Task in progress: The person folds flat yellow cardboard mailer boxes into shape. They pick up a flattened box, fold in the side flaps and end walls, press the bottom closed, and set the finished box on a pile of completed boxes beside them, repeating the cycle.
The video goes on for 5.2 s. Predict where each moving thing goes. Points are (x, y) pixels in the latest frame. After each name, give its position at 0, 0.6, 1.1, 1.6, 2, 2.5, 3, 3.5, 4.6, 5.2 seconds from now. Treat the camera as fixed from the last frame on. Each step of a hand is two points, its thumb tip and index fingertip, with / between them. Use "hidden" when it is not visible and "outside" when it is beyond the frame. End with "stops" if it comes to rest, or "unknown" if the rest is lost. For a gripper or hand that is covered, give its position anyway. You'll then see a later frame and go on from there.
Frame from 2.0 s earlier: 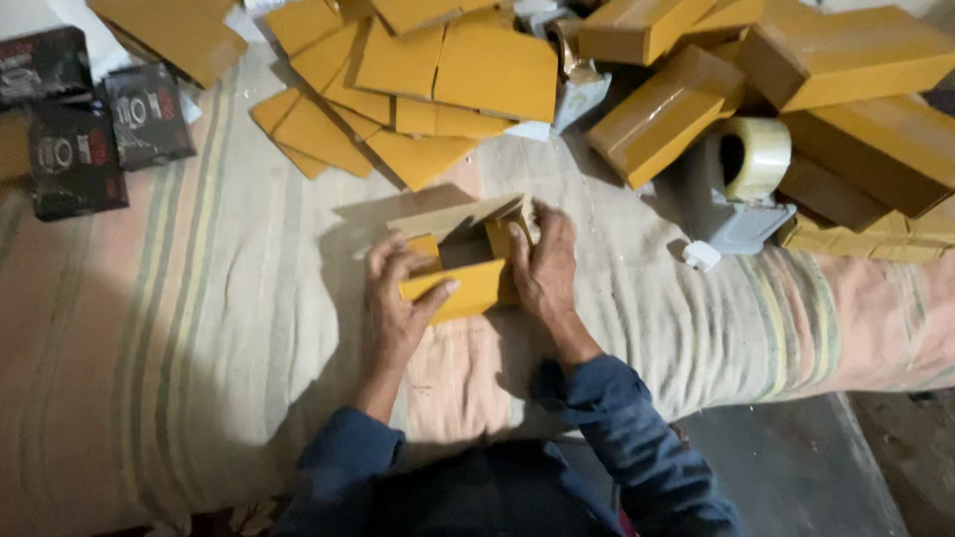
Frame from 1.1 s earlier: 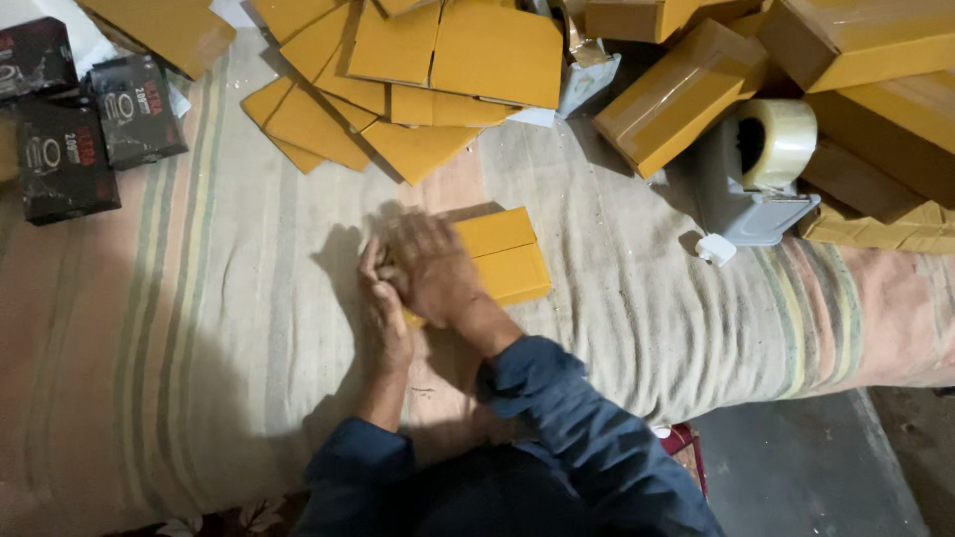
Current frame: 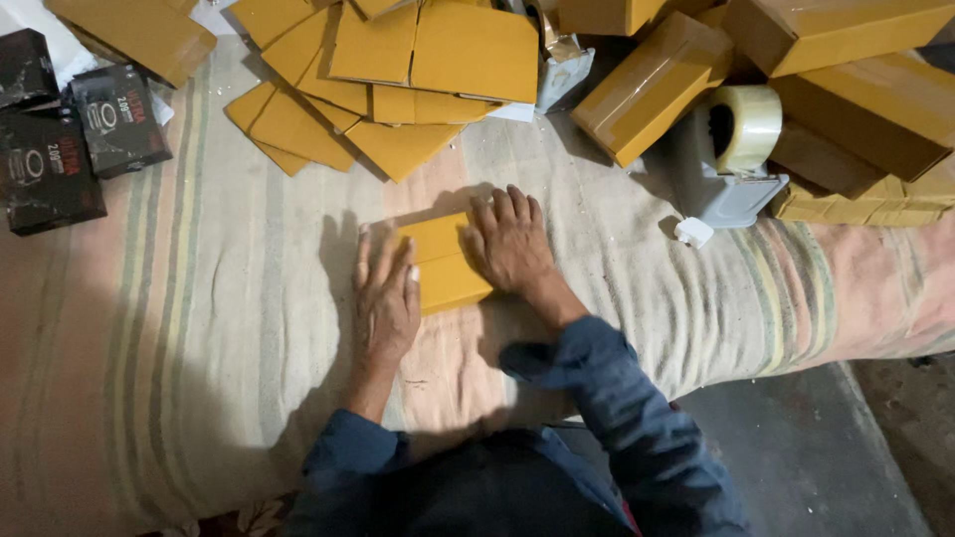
yellow cardboard mailer box: (445, 261) (455, 254) (465, 250) (457, 251) (455, 255) (458, 259) (462, 263) (469, 258) (457, 255) (460, 262)
left hand: (417, 270)/(413, 238) (451, 311)/(439, 236) (478, 300)/(463, 229) (469, 256)/(431, 210) (436, 239)/(406, 209) (425, 242)/(404, 219) (437, 234)/(414, 228) (442, 231)/(416, 227) (419, 228)/(392, 204) (444, 218)/(422, 188)
right hand: (462, 239)/(477, 206) (486, 298)/(482, 217) (486, 295)/(495, 215) (484, 299)/(497, 217) (483, 295)/(502, 222) (400, 220)/(415, 221) (473, 220)/(494, 199) (492, 209)/(506, 192) (482, 212)/(499, 177) (447, 219)/(461, 196)

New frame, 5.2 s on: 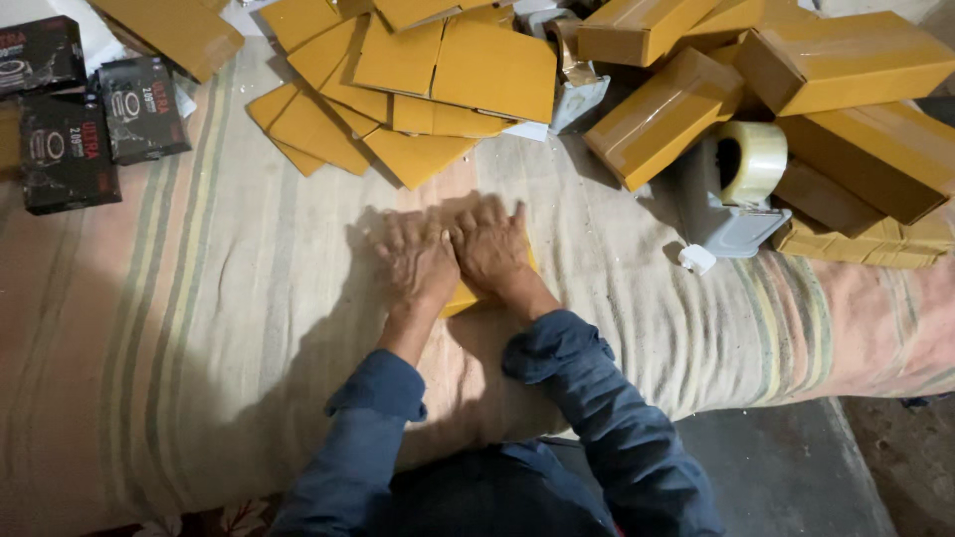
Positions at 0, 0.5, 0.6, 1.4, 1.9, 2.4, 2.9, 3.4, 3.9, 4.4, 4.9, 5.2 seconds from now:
yellow cardboard mailer box: (463, 273) (464, 276) (460, 278) (459, 267) (464, 281) (478, 262) (481, 299) (487, 295) (469, 298) (482, 298) (476, 303) (486, 303)
left hand: (450, 228)/(431, 198) (450, 238)/(442, 225) (452, 241)/(445, 227) (425, 268)/(388, 261) (422, 302)/(391, 258) (398, 272)/(422, 232) (445, 384)/(421, 297) (438, 371)/(402, 307) (420, 326)/(416, 293) (510, 254)/(502, 255) (488, 260)/(483, 257) (484, 265)/(476, 258)
right hand: (453, 229)/(468, 208) (453, 240)/(459, 228) (458, 243)/(462, 229) (494, 252)/(524, 228) (511, 285)/(525, 235) (542, 269)/(537, 230) (535, 381)/(539, 298) (379, 314)/(404, 258) (492, 261)/(508, 247) (522, 261)/(527, 256) (521, 269)/(524, 258) (527, 267)/(527, 254)

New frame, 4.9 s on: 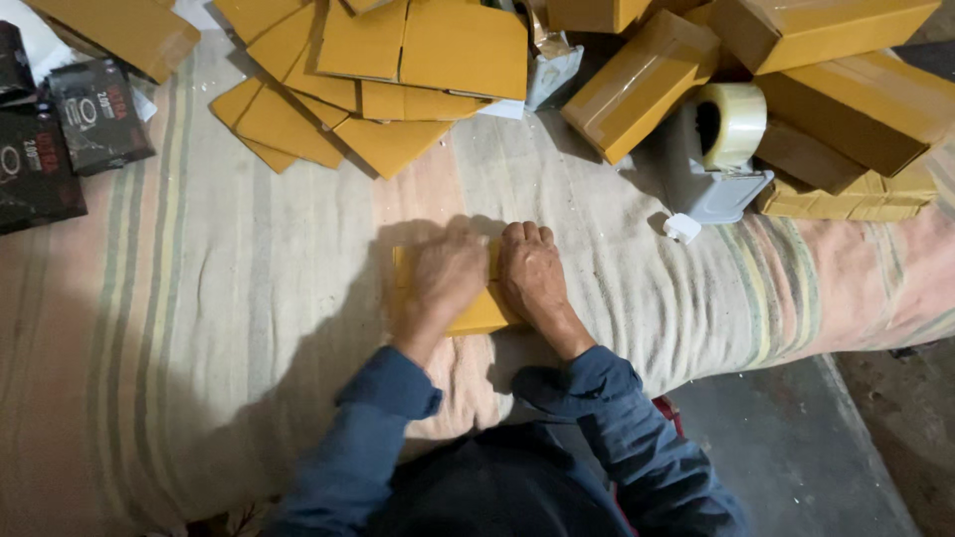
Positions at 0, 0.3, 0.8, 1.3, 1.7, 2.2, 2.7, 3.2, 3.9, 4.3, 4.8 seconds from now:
yellow cardboard mailer box: (382, 139) (382, 139) (382, 139) (382, 139) (382, 139) (382, 139) (382, 139) (382, 139) (382, 139) (385, 143) (415, 301)
left hand: (475, 245)/(471, 242) (472, 251)/(463, 244) (440, 241)/(433, 237) (476, 301)/(466, 238) (456, 345)/(451, 257) (469, 298)/(445, 258) (444, 272)/(386, 246) (425, 287)/(395, 249) (386, 252)/(392, 241) (385, 142)/(401, 157) (380, 390)/(399, 404)
right hand: (509, 252)/(512, 241) (516, 250)/(514, 237) (436, 242)/(450, 238) (477, 314)/(496, 232) (458, 336)/(470, 240) (494, 290)/(521, 239) (514, 254)/(533, 228) (513, 286)/(547, 235) outside/(265, 503) (487, 322)/(491, 289) (510, 287)/(533, 252)

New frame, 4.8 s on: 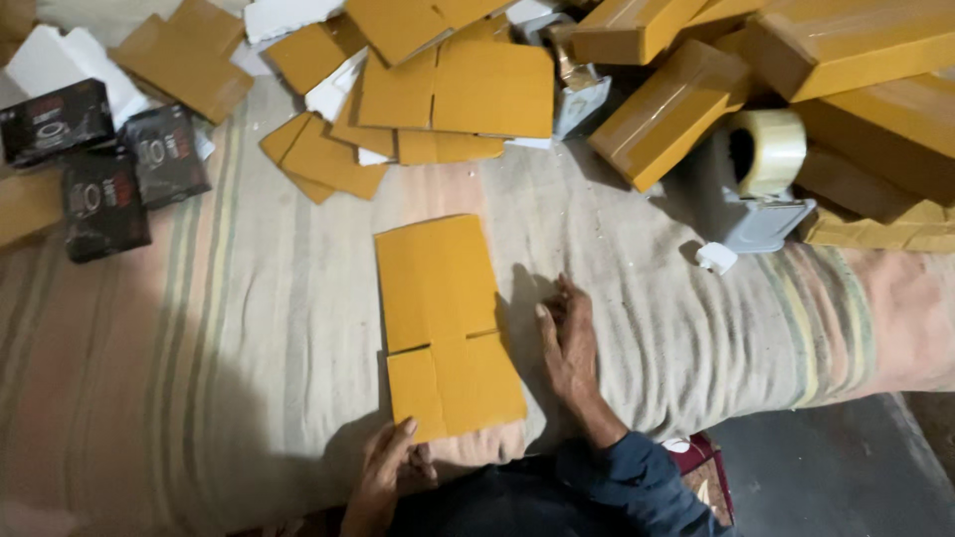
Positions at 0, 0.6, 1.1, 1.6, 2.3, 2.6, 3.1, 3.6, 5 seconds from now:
yellow cardboard mailer box: (445, 324) (495, 325) (502, 323) (504, 300) (522, 282) (506, 269) (504, 273) (506, 278) (498, 287)
left hand: (409, 411)/(428, 425) (371, 346)/(372, 330) (422, 299)/(439, 282) (422, 256)/(446, 244) (489, 334)/(452, 263) (485, 336)/(456, 269) (469, 318)/(476, 301) (469, 288)/(427, 226) (442, 305)/(434, 261)
right hand: (540, 312)/(563, 276) (632, 294)/(626, 269) (568, 320)/(579, 270) (514, 350)/(549, 314) (561, 300)/(577, 286) (520, 295)/(511, 215) (588, 259)/(563, 251) (563, 262)/(606, 201) (521, 262)/(548, 213)

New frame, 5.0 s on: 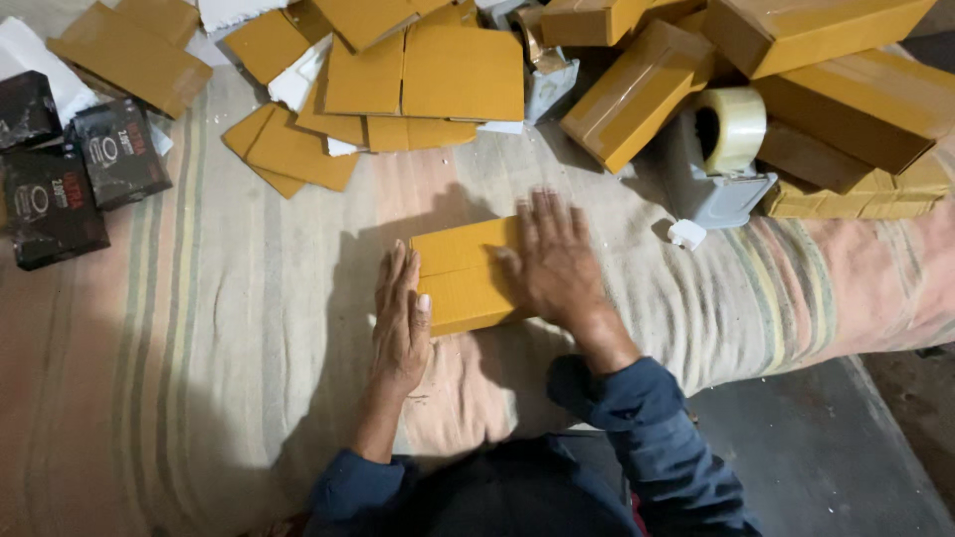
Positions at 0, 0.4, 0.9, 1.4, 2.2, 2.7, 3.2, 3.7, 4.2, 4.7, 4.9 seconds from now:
yellow cardboard mailer box: (477, 274) (486, 268) (484, 268) (481, 272) (486, 270) (490, 272) (496, 302) (489, 283) (493, 268) (481, 280) (478, 282)
left hand: (422, 296)/(411, 252) (507, 262)/(493, 217) (481, 251)/(462, 211) (469, 223)/(449, 220) (475, 318)/(468, 242) (441, 263)/(437, 258) (455, 359)/(391, 286) (460, 366)/(414, 287) (460, 332)/(404, 273) (433, 300)/(402, 257) (400, 271)/(398, 232)
right hand: (499, 249)/(523, 200) (515, 246)/(540, 197) (510, 246)/(537, 201) (515, 250)/(526, 203) (512, 319)/(524, 224) (530, 236)/(552, 216) (554, 346)/(578, 228) (550, 353)/(530, 284) (538, 316)/(546, 227) (504, 358)/(504, 329) (505, 357)/(496, 281)

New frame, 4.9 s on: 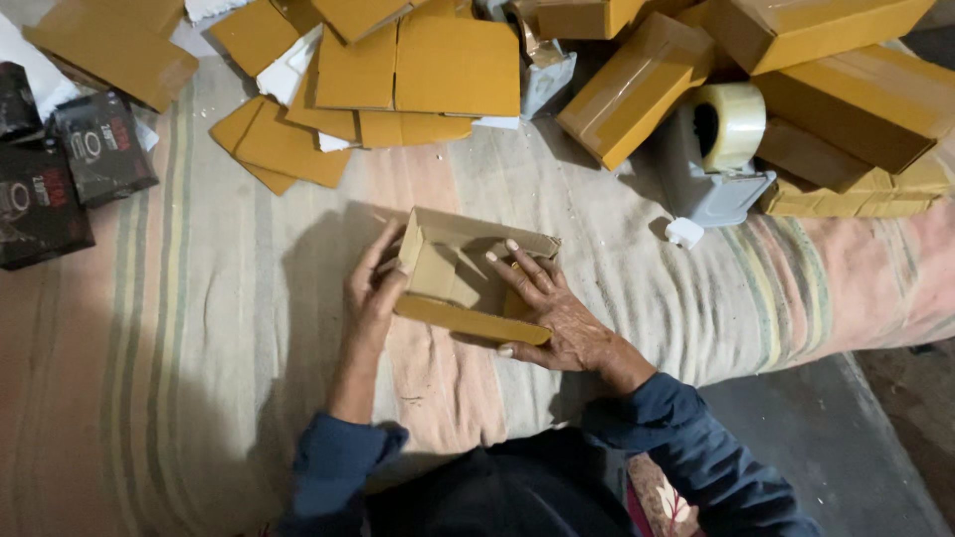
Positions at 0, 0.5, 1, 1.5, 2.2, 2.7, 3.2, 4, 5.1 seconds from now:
left hand: (395, 268)/(392, 228) (434, 309)/(438, 280) (457, 271)/(395, 224) (384, 265)/(390, 246) (515, 266)/(516, 233) (442, 245)/(439, 250) (455, 244)/(442, 242) (441, 247)/(443, 230) (485, 344)/(475, 253)
right hand: (500, 354)/(491, 278) (494, 272)/(472, 246) (499, 253)/(528, 198) (401, 307)/(405, 252) (521, 256)/(524, 229) (516, 252)/(522, 233) (526, 252)/(528, 233) (498, 262)/(521, 225) (490, 302)/(489, 231)

